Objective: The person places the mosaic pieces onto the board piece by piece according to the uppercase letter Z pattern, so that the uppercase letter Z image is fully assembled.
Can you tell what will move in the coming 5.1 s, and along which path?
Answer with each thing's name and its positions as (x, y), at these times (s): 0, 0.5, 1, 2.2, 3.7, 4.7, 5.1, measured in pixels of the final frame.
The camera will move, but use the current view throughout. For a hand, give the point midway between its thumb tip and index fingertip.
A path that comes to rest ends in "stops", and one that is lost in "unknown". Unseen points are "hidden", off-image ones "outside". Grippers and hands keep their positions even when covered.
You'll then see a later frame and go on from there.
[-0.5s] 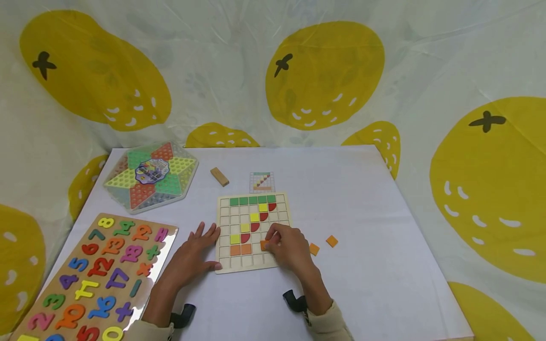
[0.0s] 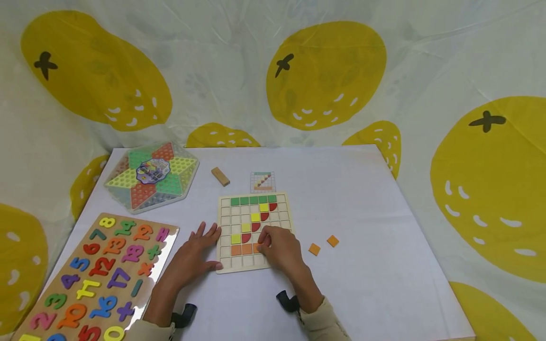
orange square mosaic tile: (314, 249) (314, 249) hidden (310, 249) (270, 246) stops
right hand: (263, 247) (270, 244) (298, 240) (316, 251) (277, 244) (287, 241) (314, 238)

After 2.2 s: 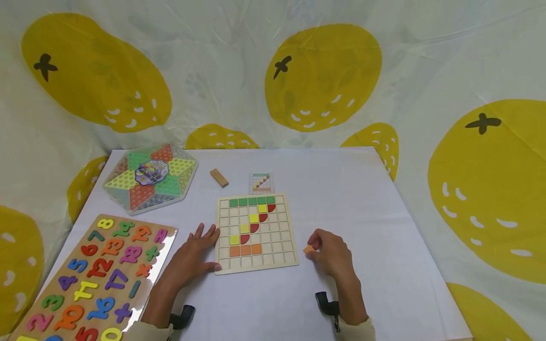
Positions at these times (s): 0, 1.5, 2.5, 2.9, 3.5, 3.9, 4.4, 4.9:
orange square mosaic tile: (309, 250) (269, 247) stops
orange square mosaic tile: (331, 242) (331, 242) (331, 242) (331, 242) (330, 242) (327, 243) (305, 240) hidden
right hand: (314, 252) (275, 245) (285, 242) (312, 239) (334, 241) (333, 246) (310, 240) unknown

